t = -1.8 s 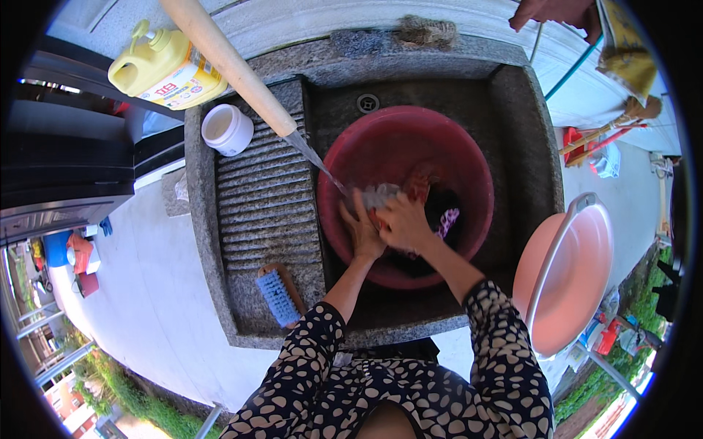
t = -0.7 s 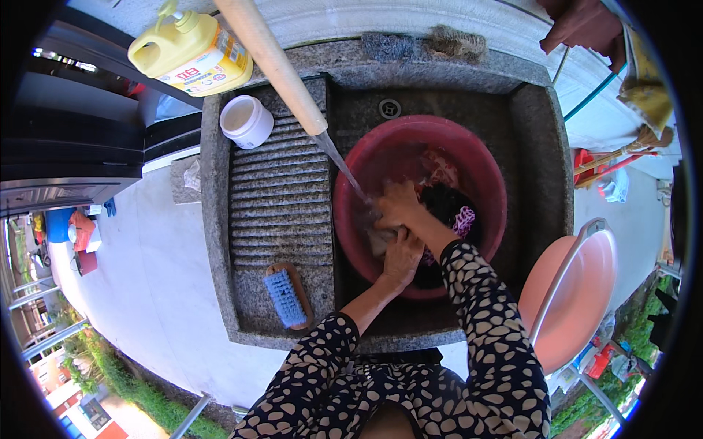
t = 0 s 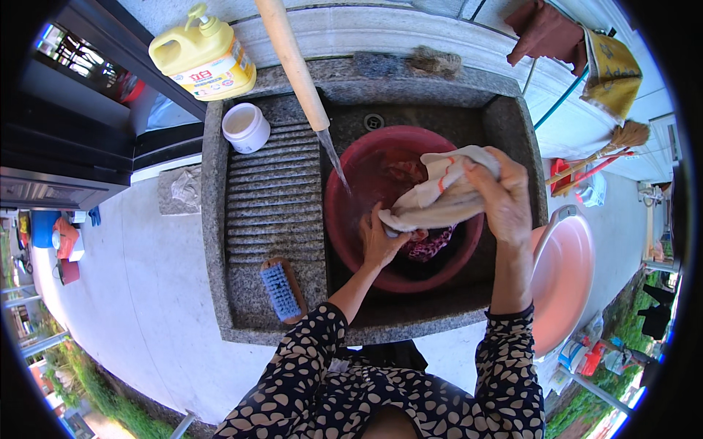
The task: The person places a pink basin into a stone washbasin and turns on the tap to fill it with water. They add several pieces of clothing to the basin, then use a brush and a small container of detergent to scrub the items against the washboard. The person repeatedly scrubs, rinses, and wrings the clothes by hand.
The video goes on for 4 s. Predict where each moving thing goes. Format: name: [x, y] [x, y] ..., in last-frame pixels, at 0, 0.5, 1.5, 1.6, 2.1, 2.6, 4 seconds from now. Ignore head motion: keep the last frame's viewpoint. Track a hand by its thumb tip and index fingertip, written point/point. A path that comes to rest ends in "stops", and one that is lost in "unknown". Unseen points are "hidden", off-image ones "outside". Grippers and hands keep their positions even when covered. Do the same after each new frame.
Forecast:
beige cloth with red stripes: [439, 192] [390, 201] [367, 211] [372, 219] [363, 219] [370, 219] [371, 240]
left hand: [404, 232]/[382, 208] [405, 230]/[378, 216] [374, 226]/[364, 218] [375, 227]/[369, 222] [366, 245]/[354, 221] [348, 208]/[361, 207] [359, 220]/[373, 222]
right hand: [466, 163]/[461, 165] [403, 170]/[400, 166] [363, 227]/[363, 218] [364, 234]/[365, 224] [359, 208]/[364, 205] [373, 210]/[370, 201] [363, 229]/[373, 224]

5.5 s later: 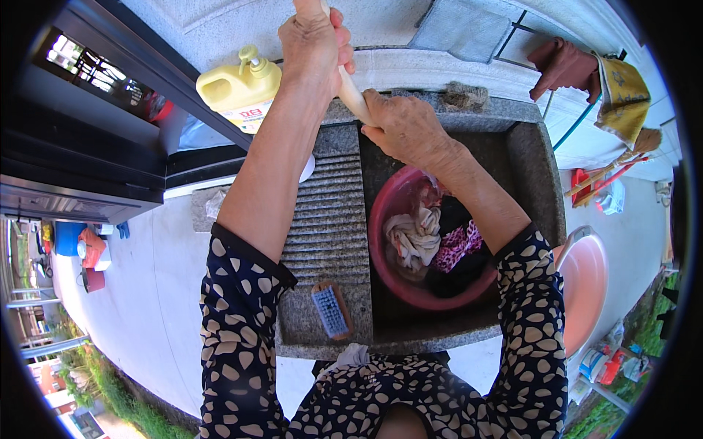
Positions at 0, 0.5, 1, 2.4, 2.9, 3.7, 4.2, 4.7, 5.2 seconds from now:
beige cloth with red stripes: [413, 238] [413, 238] [413, 238] [413, 238] [413, 238] [413, 238] [408, 234] [421, 250] [430, 252]
cream tap hose: [342, 79] [335, 88] [338, 68] [333, 80] [332, 75] [340, 87] [348, 118] stops
left hand: outside/[331, 28] outside/[333, 29] [288, 34]/[351, 56] [347, 90]/[328, 83] [355, 88]/[327, 80] [325, 114]/[344, 129] [306, 160]/[322, 170] [350, 279]/[335, 255] [341, 291]/[326, 271]
right hand: [364, 129]/[374, 108] [365, 120]/[368, 111] [367, 130]/[376, 106] [360, 143]/[372, 136] [356, 142]/[370, 132] [366, 154]/[374, 125] [402, 250]/[400, 238] [437, 252]/[433, 248] [452, 243]/[455, 234]

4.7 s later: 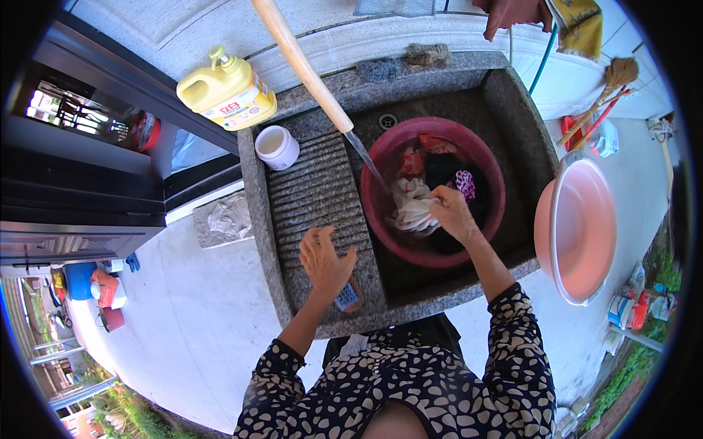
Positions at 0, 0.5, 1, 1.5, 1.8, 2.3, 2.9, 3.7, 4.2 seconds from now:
beige cloth with red stripes: [414, 205] [424, 205] [437, 201] [471, 200] [431, 225] [464, 199] [423, 231] [399, 251] [368, 227]
wooden scrub brush with blue bristles: [345, 292] [342, 286] [314, 286] stops
left hand: [351, 251]/[332, 229] [346, 265]/[328, 249] [319, 267]/[303, 250] [410, 189]/[435, 192] [425, 193]/[439, 189] [430, 226]/[417, 212] [392, 246]/[396, 241] [397, 280]/[380, 261] [368, 280]/[357, 258]
right hand: [431, 205]/[427, 202] [444, 193]/[445, 184] [469, 180]/[467, 171] [519, 188]/[514, 164] [432, 230]/[444, 206] [504, 153]/[504, 161] [433, 204]/[424, 189] [397, 209]/[390, 201] [316, 264]/[303, 263]

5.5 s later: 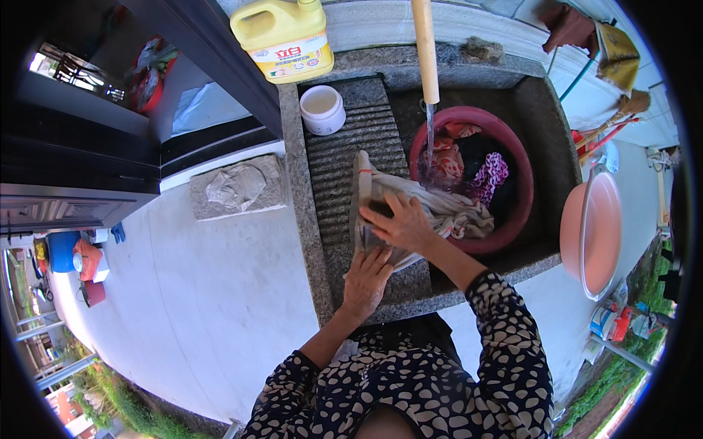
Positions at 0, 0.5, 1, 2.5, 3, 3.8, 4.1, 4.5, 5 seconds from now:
beige cloth with red stripes: [411, 211] [405, 203] [395, 216] [402, 215] [403, 215] [403, 217] [403, 212] stops
wooden scrub brush with blue bristles: [381, 212] [373, 226] [386, 121] stops
left hand: [389, 272]/[387, 268] [400, 271]/[398, 268] [393, 280]/[389, 268] [379, 299]/[383, 276] [378, 297]/[383, 276] [378, 294]/[383, 271] [361, 279]/[355, 252] [365, 281]/[365, 263] [378, 303]/[369, 283]
right hand: [376, 231]/[363, 212] [368, 234]/[354, 218] [373, 134]/[375, 116] [371, 213]/[370, 205] [366, 256]/[358, 238] [369, 207]/[371, 177] [361, 262]/[366, 228] [376, 202]/[382, 173] [343, 237]/[339, 208]

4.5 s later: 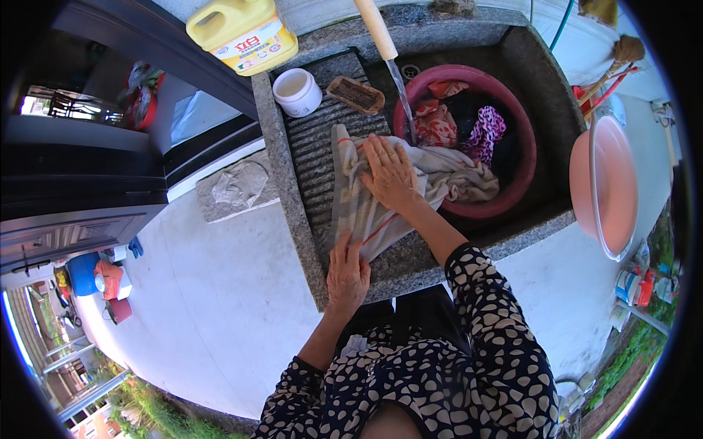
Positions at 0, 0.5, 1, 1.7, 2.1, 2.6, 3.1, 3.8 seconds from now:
beige cloth with red stripes: [390, 189] [386, 185] [399, 187] [421, 188] [426, 206] [393, 196] [372, 197] [372, 195]
left hand: [363, 260]/[359, 241] [377, 282]/[366, 262] [364, 254]/[359, 248] [380, 183]/[360, 156] [397, 250]/[391, 233] [364, 237]/[353, 234] [341, 233]/[335, 233] [340, 232]/[335, 231]
right hand: [364, 177]/[366, 147] [335, 218]/[327, 189] [347, 223]/[348, 186] [382, 228]/[389, 195] [420, 176]/[411, 163] [379, 126]/[360, 114] [349, 190]/[343, 159] [340, 195]/[334, 167]

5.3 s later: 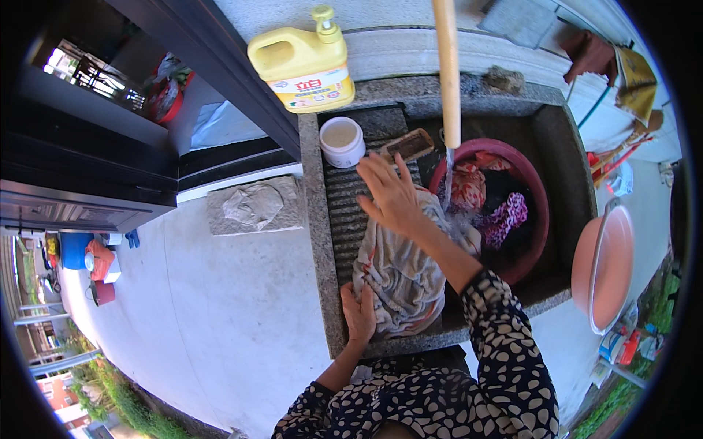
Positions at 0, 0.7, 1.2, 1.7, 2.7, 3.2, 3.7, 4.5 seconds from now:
beige cloth with red stripes: [401, 261] [402, 264] [401, 261] [402, 259] [408, 264] [417, 274] [409, 281] [410, 256]
left hand: [367, 286]/[358, 283] [382, 293]/[360, 281] [380, 303]/[365, 282] [371, 303]/[357, 283] [388, 318]/[370, 296] [384, 324]/[384, 302] [363, 294]/[371, 271] [413, 301]/[411, 280]
right hand: [362, 196]/[364, 173] [360, 159]/[361, 152] [405, 219]/[407, 206] [374, 267]/[374, 237] [393, 233]/[402, 207] [397, 281]/[398, 252] [448, 266]/[450, 264] [415, 254]/[412, 238]

